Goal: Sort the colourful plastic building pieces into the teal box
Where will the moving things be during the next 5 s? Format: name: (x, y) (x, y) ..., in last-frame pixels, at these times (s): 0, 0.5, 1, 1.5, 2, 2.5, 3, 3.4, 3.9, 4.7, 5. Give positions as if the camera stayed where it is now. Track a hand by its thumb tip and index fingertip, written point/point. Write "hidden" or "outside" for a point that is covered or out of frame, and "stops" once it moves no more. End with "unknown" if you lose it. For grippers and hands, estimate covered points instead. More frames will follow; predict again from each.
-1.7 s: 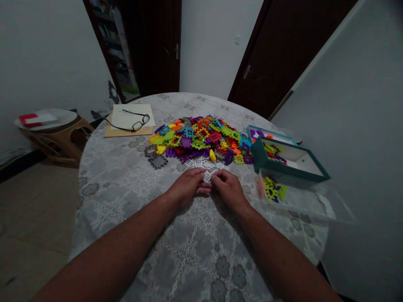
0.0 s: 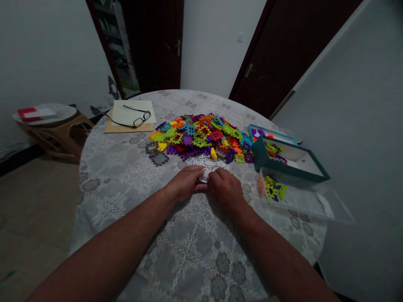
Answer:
stack of white lattice pieces: (205, 175) (199, 167) (199, 168) (202, 172) (204, 177) (202, 172) (210, 175) (323, 188) (325, 200) hidden hidden
left hand: (207, 174)/(208, 170) (200, 171)/(201, 158) (198, 171)/(199, 161) (200, 177)/(203, 165) (206, 180)/(209, 171) (208, 175)/(208, 168) (216, 174)/(213, 177) (207, 162)/(202, 163) (204, 164)/(200, 164) (187, 152)/(187, 154) (184, 150)/(184, 153)
right hand: (211, 179)/(211, 184) (220, 174)/(215, 169) (218, 177)/(217, 171) (215, 173)/(217, 175) (209, 176)/(208, 176) (205, 181)/(202, 177) (214, 180)/(213, 176) (323, 189)/(317, 186) (343, 211)/(331, 208) (222, 199)/(218, 195) (196, 187)/(196, 181)

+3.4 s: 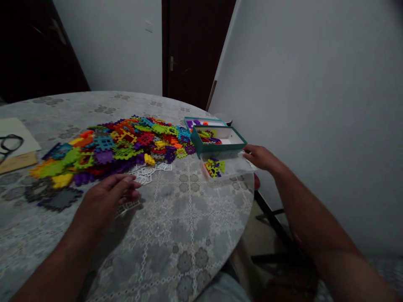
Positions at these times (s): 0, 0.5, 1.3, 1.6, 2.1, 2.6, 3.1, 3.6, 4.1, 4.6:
stack of white lattice pieces: (244, 154) (250, 161) hidden hidden hidden hidden hidden hidden hidden hidden
stack of white lattice pieces: hidden hidden hidden hidden hidden hidden hidden (116, 211) (136, 188) (137, 183)
left hand: (135, 177)/(134, 180) (135, 180)/(133, 181) (105, 176)/(107, 178) (99, 176)/(102, 178) (94, 176)/(98, 178) (95, 176)/(99, 177) (101, 176)/(106, 178) (101, 177)/(106, 180) (130, 180)/(133, 177) (135, 182)/(136, 181)
right hand: (244, 155)/(241, 154) (259, 164)/(254, 165) (169, 206)/(164, 204) (137, 209)/(135, 202) (133, 212)/(119, 205) (123, 214)/(121, 206) (129, 205)/(131, 207) (128, 216)/(120, 211) (135, 200)/(135, 199) (151, 178)/(149, 175)

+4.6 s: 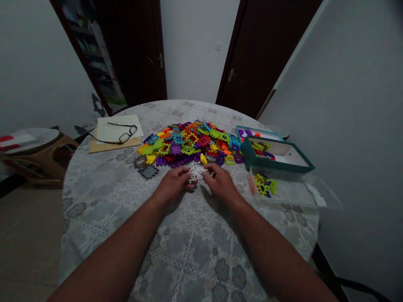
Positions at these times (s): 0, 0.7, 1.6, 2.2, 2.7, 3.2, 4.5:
left hand: (194, 174)/(193, 172) (188, 175)/(189, 169) (191, 182)/(193, 170) (195, 182)/(195, 171) (196, 183)/(197, 174) stops
right hand: (204, 174)/(203, 170) (211, 178)/(211, 176) (210, 181)/(209, 176) (201, 179)/(202, 175) (204, 183)/(202, 176) (219, 190)/(219, 185) (199, 181)/(197, 175)

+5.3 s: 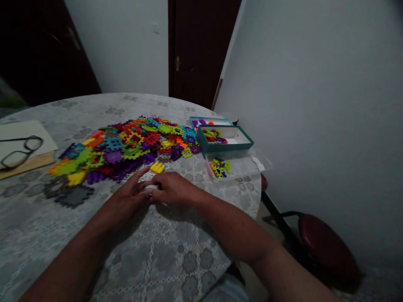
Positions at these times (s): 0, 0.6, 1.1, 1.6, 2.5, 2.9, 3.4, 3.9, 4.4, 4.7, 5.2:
stack of white lattice pieces: (152, 188) (256, 157) (257, 162) hidden hidden hidden hidden hidden hidden hidden hidden
yellow ridged piece: (157, 168) (157, 168) (157, 168) (157, 168) (157, 168) (157, 169) (163, 170) (201, 116) (195, 127) stops
left hand: (154, 191)/(149, 168) (161, 192)/(158, 182) (161, 193)/(160, 184) (161, 193)/(159, 184) (119, 178)/(119, 175) (121, 179)/(125, 175) (124, 179)/(127, 175) (123, 179)/(128, 177) (120, 180)/(125, 175) (121, 180)/(123, 170) (132, 180)/(131, 172)
right hand: (149, 194)/(152, 192) (261, 155)/(256, 156) (256, 158)/(256, 153) unknown

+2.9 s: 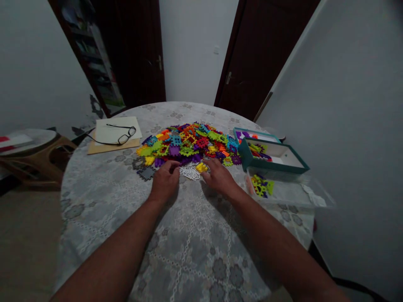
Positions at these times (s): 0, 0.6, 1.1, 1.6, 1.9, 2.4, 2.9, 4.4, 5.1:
yellow ridged piece: (201, 168) (205, 170) (249, 127) (240, 137) stops
red open-frame gear piece: hidden hidden hidden hidden hidden hidden (199, 175) (206, 202) (206, 202)
lime green gear piece: hidden hidden hidden hidden (186, 151) (186, 156) (185, 170) (188, 175) (188, 177)
left hand: (179, 169)/(180, 166) (181, 169)/(182, 166) (180, 169)/(182, 168) (177, 169)/(180, 166) (177, 169)/(179, 162) (184, 172)/(184, 165) (186, 170)/(184, 160) (194, 177)/(191, 172) (194, 182)/(191, 173)
right hand: (204, 173)/(202, 163) (207, 173)/(204, 165) (250, 128)/(248, 124) (215, 149)/(210, 147) (201, 153)/(200, 139) (202, 164)/(198, 153) (199, 183)/(192, 175) (219, 174)/(214, 166) (217, 172)/(216, 164)

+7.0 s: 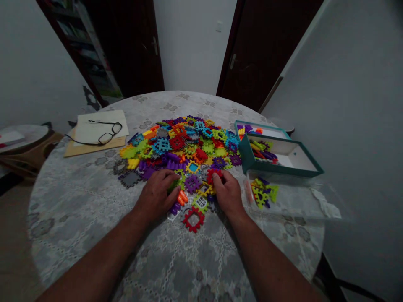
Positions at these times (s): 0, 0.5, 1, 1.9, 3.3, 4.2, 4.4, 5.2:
red window gear piece: (215, 177) (204, 186) (207, 188) (187, 223) stops
grey lattice gear piece: hidden (188, 183) (185, 187) (177, 182) hidden hidden hidden hidden
yellow square frame piece: (207, 190) hidden hidden (204, 193) (180, 184) hidden hidden hidden
dark purple gear piece: hidden hidden hidden hidden (213, 192) (189, 190) (184, 187) (184, 186)
grey square piece: (212, 205) hidden hidden hidden hidden hidden (217, 205) (193, 196)
left hand: (177, 186)/(180, 179) (182, 190)/(184, 174) (181, 185)/(185, 181) (174, 179)/(174, 170) (178, 194)/(184, 173) (188, 197)/(191, 178) (184, 193)/(187, 174) (188, 193)/(192, 179)
right hand: (214, 174)/(214, 181) (203, 187)/(201, 186) (212, 182)/(212, 192) (203, 195)/(202, 187) (218, 199)/(215, 193) (200, 195)/(202, 195) (219, 208)/(213, 196) (192, 207)/(187, 188)

